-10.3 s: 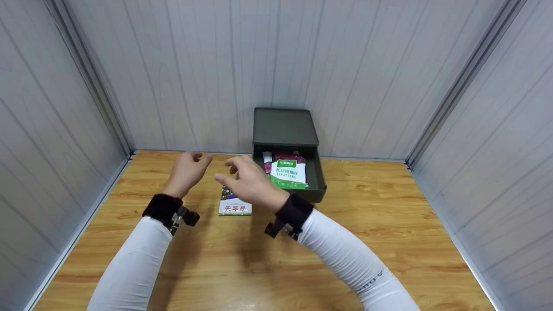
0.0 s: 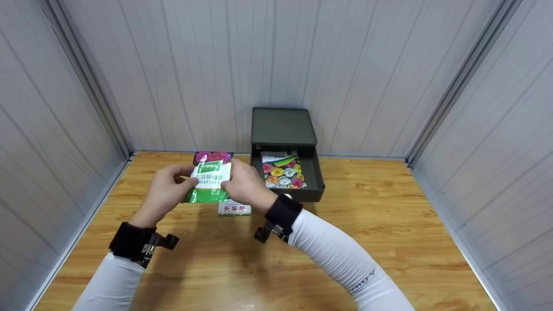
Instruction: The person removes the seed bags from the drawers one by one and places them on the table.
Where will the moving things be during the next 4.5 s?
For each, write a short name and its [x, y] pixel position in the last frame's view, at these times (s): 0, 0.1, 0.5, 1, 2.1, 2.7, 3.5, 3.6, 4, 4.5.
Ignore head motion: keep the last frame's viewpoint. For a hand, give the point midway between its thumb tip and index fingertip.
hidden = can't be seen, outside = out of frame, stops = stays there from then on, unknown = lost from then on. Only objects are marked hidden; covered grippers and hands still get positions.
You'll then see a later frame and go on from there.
green, white and magenta seed bag: [210, 177] [209, 178] [205, 184] [203, 191] [202, 200] stops
left hand: [194, 172] [192, 174] [189, 179] [187, 186] [187, 197] stops
right hand: [220, 174] [219, 175] [214, 180] [213, 191] [215, 207] [209, 208] stops

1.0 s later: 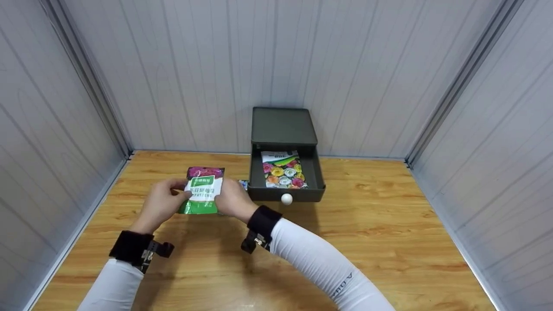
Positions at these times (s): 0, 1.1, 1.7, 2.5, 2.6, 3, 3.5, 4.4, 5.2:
left hand: [187, 186] [187, 196] [184, 196] [185, 197] [186, 196] [187, 197] [187, 197] [189, 181] [206, 156]
right hand: [213, 191] [215, 207] [209, 207] [208, 201] [208, 202] [206, 203] [206, 205] [198, 192] [207, 162]

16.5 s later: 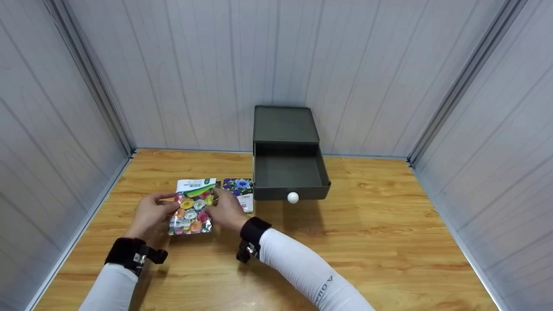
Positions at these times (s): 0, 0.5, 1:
multicolored flower seed bag: [193, 206] [186, 206] [178, 207]
left hand: [175, 199] [168, 197] [161, 198]

